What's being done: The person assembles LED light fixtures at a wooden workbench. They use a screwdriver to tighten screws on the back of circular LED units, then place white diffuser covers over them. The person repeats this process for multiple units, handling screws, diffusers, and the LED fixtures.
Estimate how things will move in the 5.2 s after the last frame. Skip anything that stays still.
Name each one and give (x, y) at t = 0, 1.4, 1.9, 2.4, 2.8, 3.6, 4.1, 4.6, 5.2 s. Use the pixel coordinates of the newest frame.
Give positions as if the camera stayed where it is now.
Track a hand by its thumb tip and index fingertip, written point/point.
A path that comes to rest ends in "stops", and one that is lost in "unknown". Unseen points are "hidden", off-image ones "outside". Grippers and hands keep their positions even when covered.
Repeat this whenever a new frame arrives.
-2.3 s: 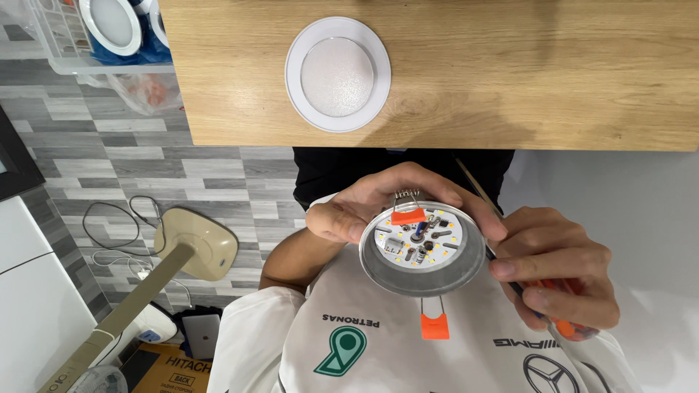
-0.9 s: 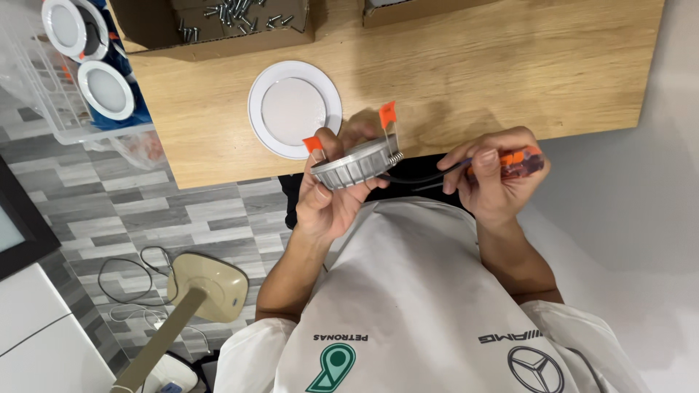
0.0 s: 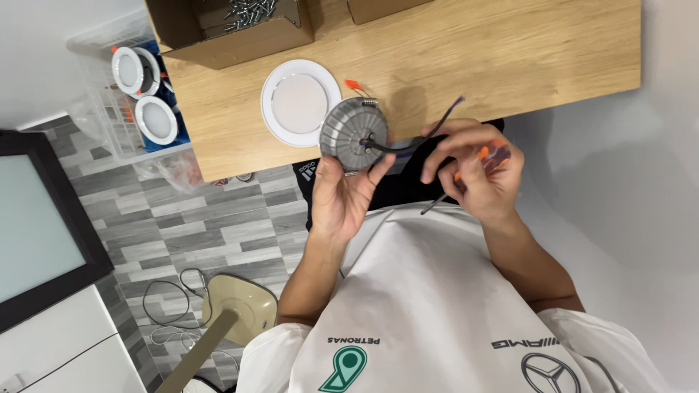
orange-handled screwdriver: (467, 178) (488, 192) (490, 194) (468, 195) (449, 204) (442, 201) (443, 204) (441, 207) (473, 135)
silver LED housing with orange clips: (354, 134) (331, 175) (333, 175) (323, 181) (317, 186) (304, 180) (307, 180) (313, 179) (166, 73)
left hand: (329, 163)/(349, 135) (355, 195)/(335, 169) (353, 197)/(347, 184) (337, 197)/(332, 190) (327, 204)/(330, 198) (320, 200)/(318, 197) (318, 197)/(321, 189) (323, 198)/(324, 185) (209, 100)/(166, 84)
right hand: (471, 154)/(449, 150) (556, 219)/(548, 185) (541, 225)/(544, 191) (488, 214)/(493, 202) (459, 221)/(460, 199) (453, 209)/(455, 197) (452, 205)/(455, 202) (464, 221)/(452, 202) (489, 154)/(496, 130)

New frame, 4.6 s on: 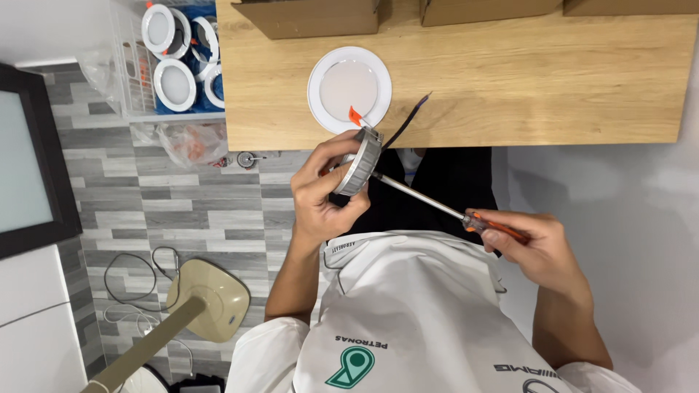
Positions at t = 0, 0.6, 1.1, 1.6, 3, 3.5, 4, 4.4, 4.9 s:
orange-handled screwdriver: (467, 221) (524, 152) (492, 89) (489, 89) (495, 78) stops
silver LED housing with orange clips: (359, 163) (266, 13) hidden hidden hidden hidden hidden hidden hidden
white trim ring: (349, 91) (349, 91) (349, 91) (349, 91) (405, 125) (511, 129) (547, 126) (558, 119) (526, 131)
frosted diffuser disc: (348, 90) (348, 90) (348, 90) (348, 90) (404, 125) (420, 134) (443, 42) outside outside
left hand: (363, 184)/(370, 171) (299, 51)/(261, 24) outside unknown
right hand: (488, 238)/(479, 217) (535, 173)/(548, 151) (502, 115)/(511, 96) (503, 111)/(511, 96) (419, 194)/(436, 159) (524, 162)/(521, 149) (562, 168)/(558, 150) (572, 162)/(568, 142) (542, 158)/(546, 150)

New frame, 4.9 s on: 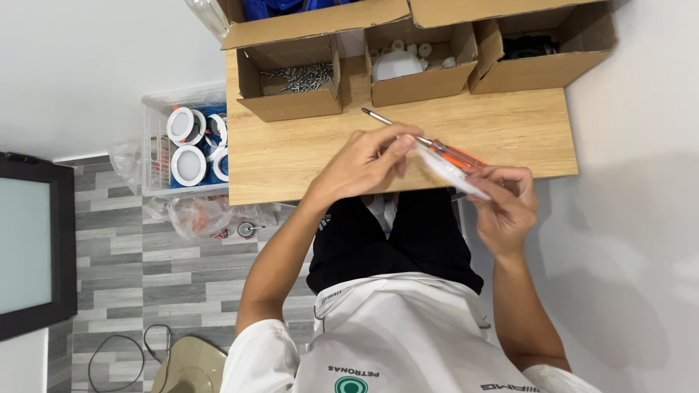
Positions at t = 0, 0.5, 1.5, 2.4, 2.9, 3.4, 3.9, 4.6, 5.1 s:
white trim ring: (452, 172) (424, 162) outside outside hidden hidden hidden hidden hidden
dark gray LED housing: hidden hidden hidden hidden hidden hidden hidden (179, 153) (214, 187)
white round cover with diffuser: (188, 165) (188, 165) (188, 165) (188, 165) (188, 165) (188, 165) (183, 161) (167, 151) (183, 200)
left hand: (409, 146)/(422, 139) (399, 166)/(404, 140) (399, 262)/(401, 265) (399, 256)/(402, 258) (354, 234)/(355, 225) (201, 161)/(197, 157) (209, 150)/(162, 157) (178, 142)/(148, 150) (238, 246)/(195, 168)
right hand: (469, 192)/(472, 186) (455, 172)/(445, 176) outside outside unknown

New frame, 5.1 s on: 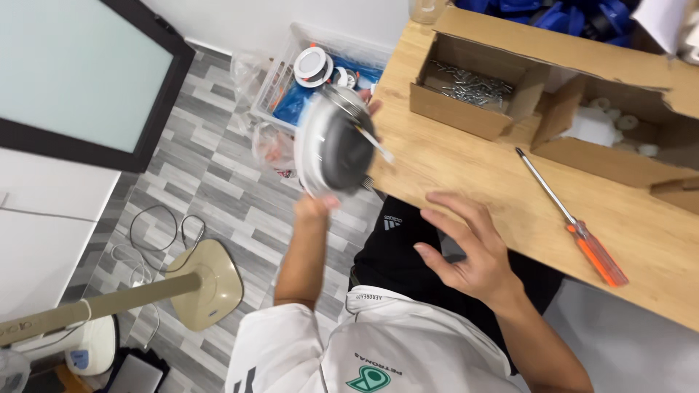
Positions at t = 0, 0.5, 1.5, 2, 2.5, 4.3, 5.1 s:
orange-handled screwdriver: (573, 223) (573, 223) (573, 223) (573, 223) (573, 223) outside (670, 270)
dark gray LED housing: (347, 147) (545, 209) (566, 203) (570, 217) (559, 225) (526, 219) (526, 219)
white round cover with diffuser: (317, 145) (514, 212) (485, 174) (436, 161) stops
left hand: (342, 212)/(337, 120) (506, 306)/(532, 175) (447, 154)/(498, 132) (391, 144)/(418, 137) (395, 162)/(388, 131) (528, 256)/(521, 192) (526, 254)/(521, 191)
right hand: (420, 247)/(426, 215) (541, 250)/(545, 174) (599, 225)/(584, 170) (632, 219)/(574, 178) (618, 219)/(557, 184) outside outside

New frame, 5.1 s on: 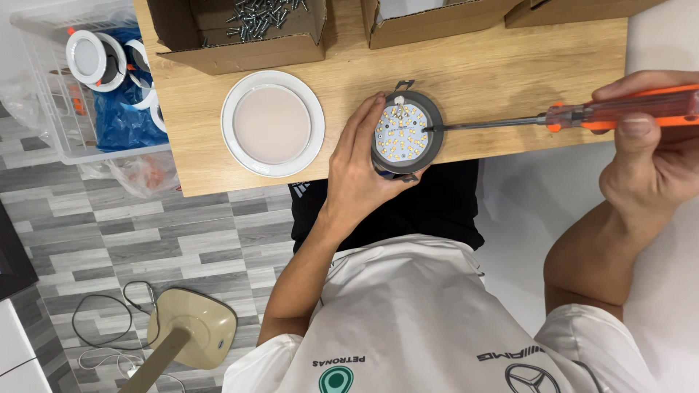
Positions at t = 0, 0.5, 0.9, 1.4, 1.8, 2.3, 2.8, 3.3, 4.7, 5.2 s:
orange-handled screwdriver: (555, 118) (538, 134) (529, 102) (527, 130) (547, 98) (517, 79) (493, 101) (488, 95) (482, 164) (475, 157)
right hand: (643, 104)/(621, 90) (597, 163)/(592, 144) (519, 110)/(614, 22) (534, 151)/(546, 114) (578, 98)/(604, 72) (550, 65)/(644, 6) (513, 121)/(578, 46) (471, 112)/(570, 10) (573, 148)/(488, 149) (477, 188)/(488, 137)

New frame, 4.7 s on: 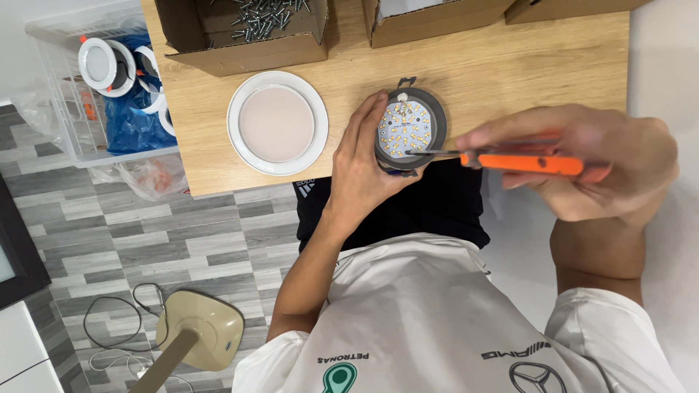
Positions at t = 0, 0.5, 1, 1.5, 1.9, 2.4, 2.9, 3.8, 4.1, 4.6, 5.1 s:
orange-handled screwdriver: (474, 157) (467, 149) (481, 99) (471, 97) (469, 97) (430, 126) (425, 147) (529, 74) (520, 65) (517, 76) (517, 76)
dark gray LED housing: (410, 129) (411, 129) (410, 129) (410, 128) (411, 127) (409, 127) (408, 126) (398, 147) (399, 191) (394, 223) (396, 217)
left hand: (429, 163)/(386, 103) (427, 164)/(388, 103) (423, 164)/(389, 104) (422, 164)/(389, 103) (423, 165)/(389, 102) (422, 164)/(388, 101) (427, 165)/(386, 100) (421, 188)/(375, 121) (411, 242)/(374, 161) (381, 263)/(354, 210) (380, 252)/(353, 217)
right hand: (567, 142)/(485, 146) (475, 184)/(484, 133) (520, 92)/(657, 8) (506, 84)/(619, 11) (500, 95)/(610, 12) (437, 161)/(494, 81) (437, 159)/(440, 131) (485, 82)/(473, 45) (460, 80)/(448, 56) (436, 202)/(430, 169) (425, 228)/(448, 202)

